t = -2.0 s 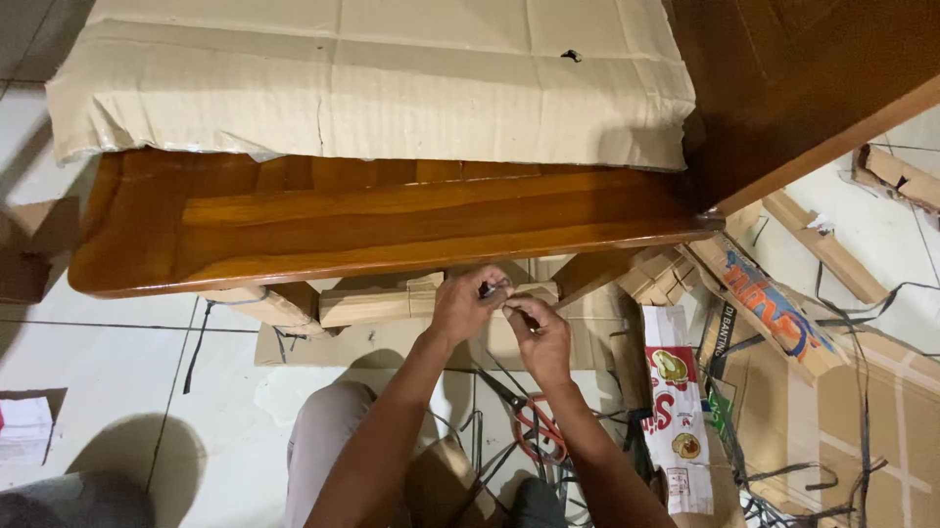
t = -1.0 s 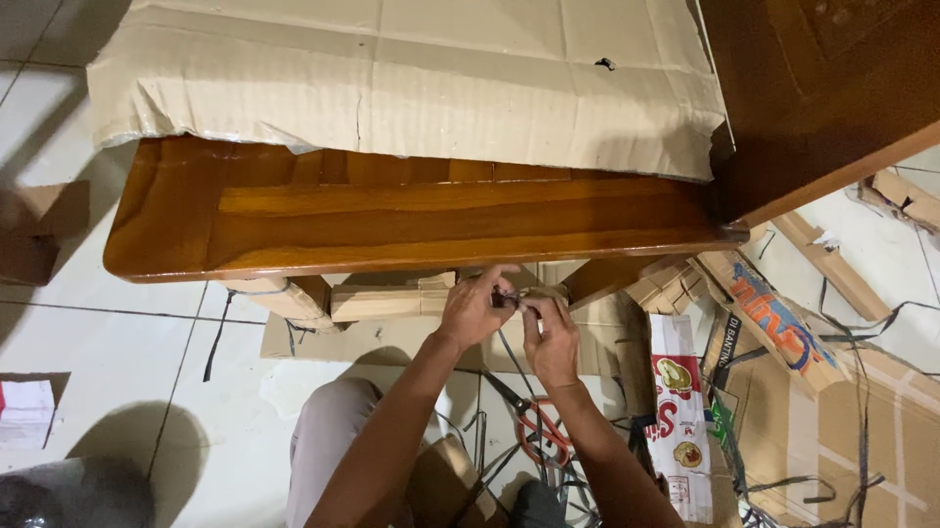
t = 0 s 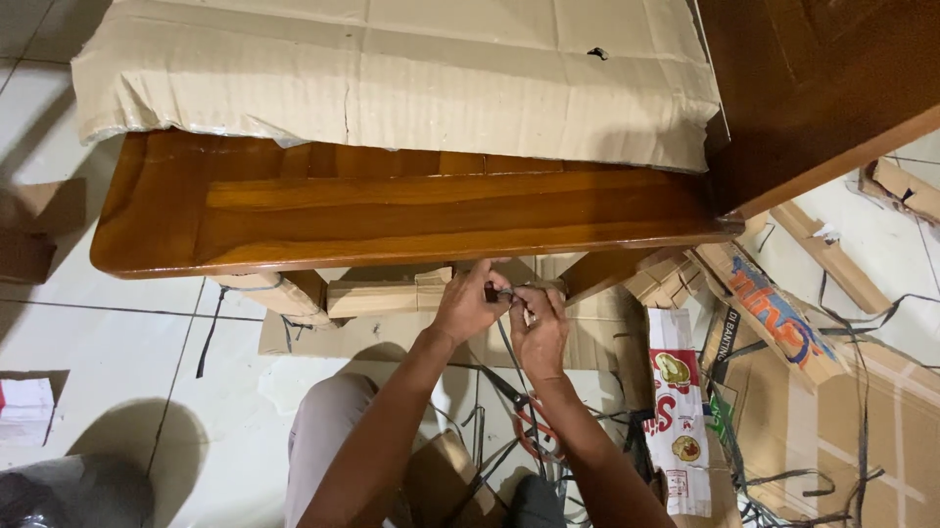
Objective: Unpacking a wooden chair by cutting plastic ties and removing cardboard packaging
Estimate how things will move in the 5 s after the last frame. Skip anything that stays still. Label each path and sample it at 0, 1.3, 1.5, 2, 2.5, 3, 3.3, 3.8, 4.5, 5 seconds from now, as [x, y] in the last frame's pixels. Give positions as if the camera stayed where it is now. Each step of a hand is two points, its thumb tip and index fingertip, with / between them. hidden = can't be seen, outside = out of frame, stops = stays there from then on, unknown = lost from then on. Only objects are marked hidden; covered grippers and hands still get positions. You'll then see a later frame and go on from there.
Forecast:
black plastic string: [504, 295] [505, 295] [506, 296] [503, 298] [506, 296] [505, 296] [508, 299] [513, 299] [511, 315] [503, 382]
left hand: [508, 301]/[504, 271] [500, 297]/[497, 278] [503, 298]/[498, 284] [506, 301]/[500, 287] [504, 295]/[497, 286] [504, 295]/[498, 287] [505, 299]/[504, 282] [506, 304]/[504, 271] [503, 301]/[509, 284] [503, 386]/[496, 355]
right hand: [516, 298]/[513, 293] [517, 300]/[512, 291] [516, 300]/[513, 290] [516, 300]/[511, 290] [517, 296]/[513, 288] [516, 296]/[512, 288] [517, 304]/[516, 297] [523, 317]/[524, 321] [524, 347]/[522, 338] [525, 428]/[541, 406]

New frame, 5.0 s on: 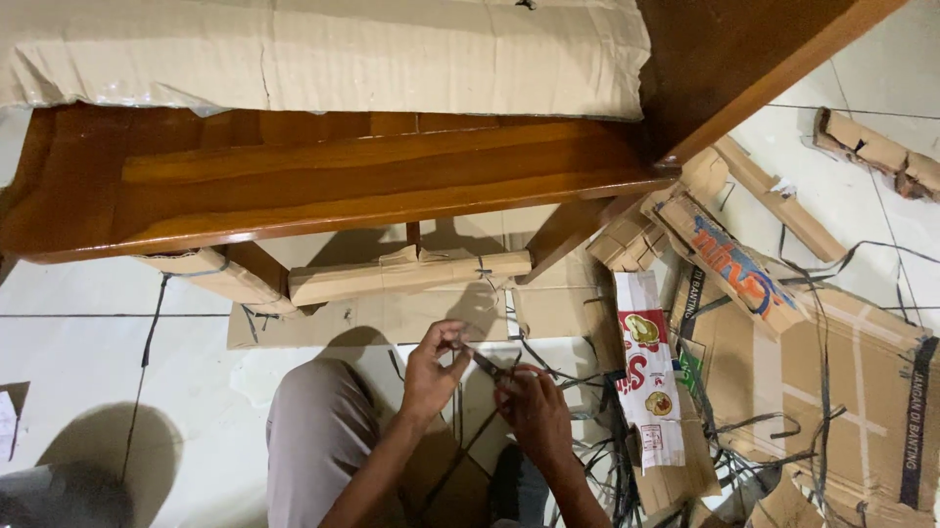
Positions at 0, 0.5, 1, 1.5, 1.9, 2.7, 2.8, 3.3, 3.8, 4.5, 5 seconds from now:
red-handled scissors: [507, 384] [518, 390] [513, 375] [506, 350] [494, 340] [522, 375] [514, 394] stops
black plastic string: [473, 353] [502, 312] [459, 298] [455, 298] [445, 307] [456, 341] [468, 357] [449, 362] [472, 331] [423, 284] [428, 279]
left hand: [473, 357]/[464, 328] [497, 304]/[498, 296] [463, 304]/[468, 294] [460, 303]/[465, 298] [461, 302]/[466, 303] [441, 335]/[445, 333] [448, 345]/[453, 338] [435, 354]/[440, 344] [390, 294]/[382, 281] [410, 292]/[394, 286] [398, 298]/[376, 286]
right hand: [499, 398]/[513, 375] [512, 408]/[515, 410] [514, 396]/[503, 382] [513, 368]/[502, 352] [496, 351]/[490, 347] [512, 390]/[516, 370] [523, 385]/[517, 374] [461, 385]/[452, 390] [467, 343]/[457, 344] [432, 289]/[429, 260] [429, 288]/[430, 265]

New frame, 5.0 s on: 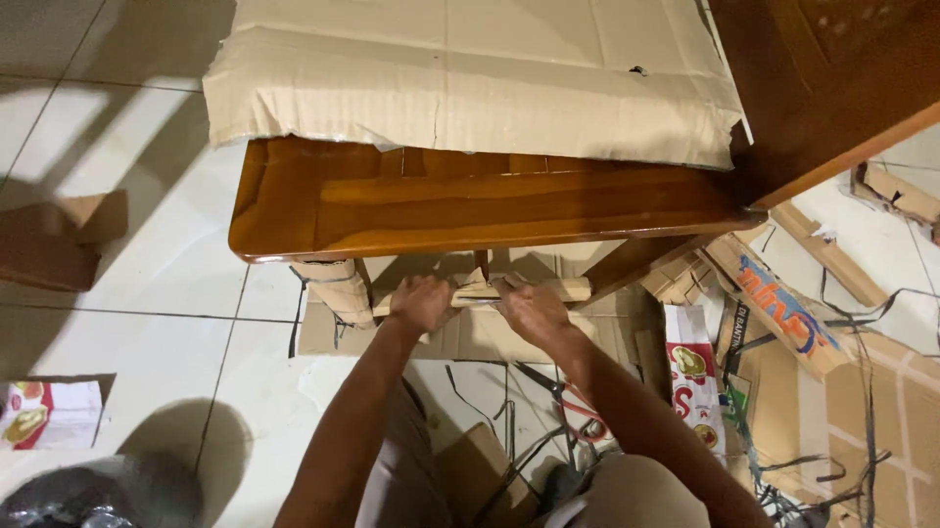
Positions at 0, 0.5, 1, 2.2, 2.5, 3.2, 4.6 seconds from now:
black plastic string: [496, 295] [548, 288] [497, 349] [452, 322] [453, 324] [458, 318] [455, 298]
left hand: [459, 313]/[438, 301] [470, 311]/[462, 261] [471, 306]/[453, 294] [454, 310]/[448, 287] [448, 314]/[444, 291] [453, 316]/[449, 286] [453, 276]/[452, 278]
right hand: [498, 304]/[498, 283] [549, 293]/[560, 279] [494, 354]/[493, 353] [458, 320]/[452, 320] [457, 308]/[462, 313] [467, 301]/[468, 302] [467, 301]/[466, 307]

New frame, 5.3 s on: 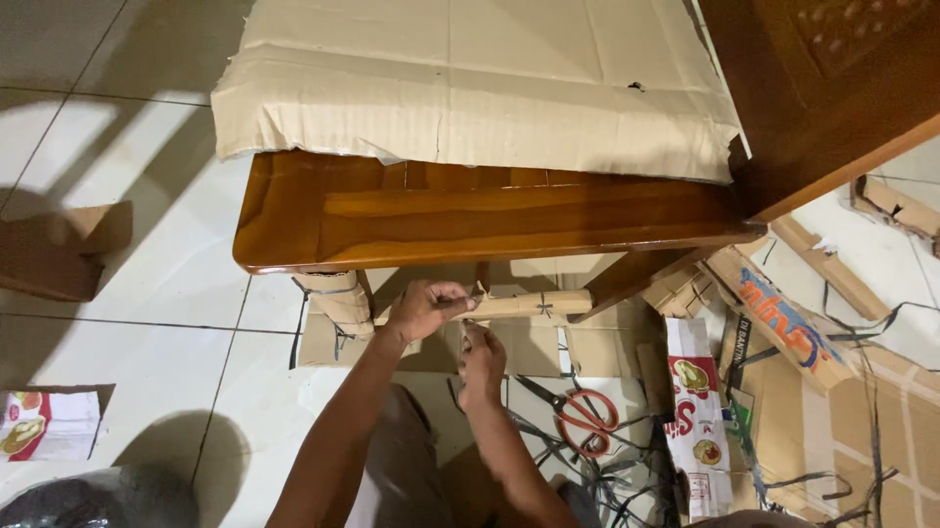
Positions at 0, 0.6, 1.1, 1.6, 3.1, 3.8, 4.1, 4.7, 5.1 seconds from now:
black plastic string: [468, 317] [472, 330] [472, 335] [475, 338] [470, 337] [472, 336] [484, 333] [485, 342] [481, 332]
left hand: [467, 306]/[467, 309] [474, 312]/[476, 308] [470, 344]/[474, 346] [477, 344]/[482, 354] [460, 345]/[470, 354] [466, 344]/[472, 332] [453, 332]/[460, 331] [479, 347]/[479, 344] [473, 346]/[478, 340]
right hand: [472, 324]/[470, 336] [473, 333]/[478, 347] [486, 335]/[477, 344] [485, 353]/[479, 347] [478, 344]/[471, 337] [474, 341]/[465, 337] [484, 334]/[485, 333] [499, 337]/[493, 323] [561, 315]/[529, 299]

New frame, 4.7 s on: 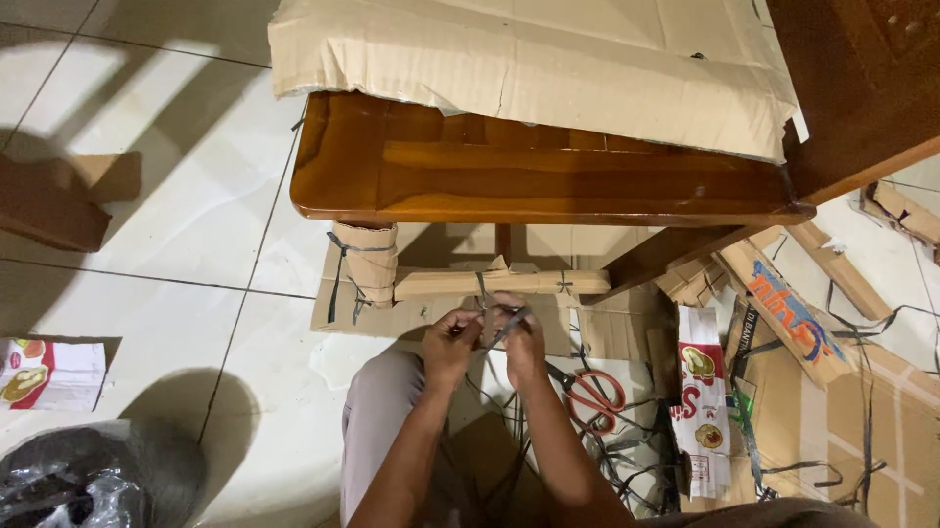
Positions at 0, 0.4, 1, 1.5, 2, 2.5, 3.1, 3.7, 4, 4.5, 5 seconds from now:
black plastic string: [489, 317] [485, 307] [490, 302] [483, 300] [485, 297] [485, 293] [481, 291] [488, 288] [489, 286] [486, 289] [477, 297]
left hand: [482, 321]/[482, 319] [477, 320]/[482, 315] [483, 315]/[482, 319] [473, 305]/[476, 307] [477, 305]/[477, 301] [474, 304]/[476, 301] [484, 308]/[480, 303] [483, 302]/[486, 305] [476, 305]/[481, 312] [463, 293]/[463, 304] [460, 298]/[460, 304]
right hand: [504, 312]/[499, 298] [570, 292]/[539, 274] [494, 307]/[494, 304] [494, 315]/[486, 305] [485, 301]/[484, 300] [495, 304]/[497, 304] [490, 294]/[492, 290] [498, 271]/[497, 271] [501, 274]/[496, 265] [510, 296]/[499, 297] [490, 310]/[480, 310]

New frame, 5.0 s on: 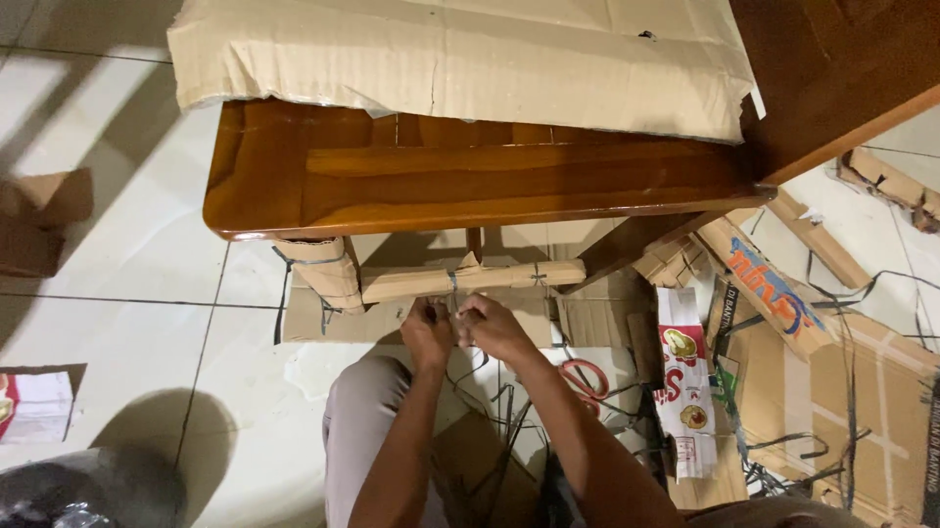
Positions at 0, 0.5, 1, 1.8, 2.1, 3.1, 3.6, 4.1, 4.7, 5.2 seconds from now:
black plastic string: [454, 302] [453, 284] [457, 284] [449, 284] [451, 287] [442, 282] stops
left hand: [437, 304]/[438, 310] [448, 307]/[447, 301] [443, 294]/[443, 303] [444, 306]/[448, 300] [450, 307]/[448, 312] [436, 291]/[442, 300] [439, 288]/[448, 279] stops
right hand: [468, 315]/[458, 315] [466, 277]/[463, 288] [480, 269]/[469, 280] [456, 282]/[462, 281] [462, 290]/[457, 287] [458, 293]/[443, 282] stops

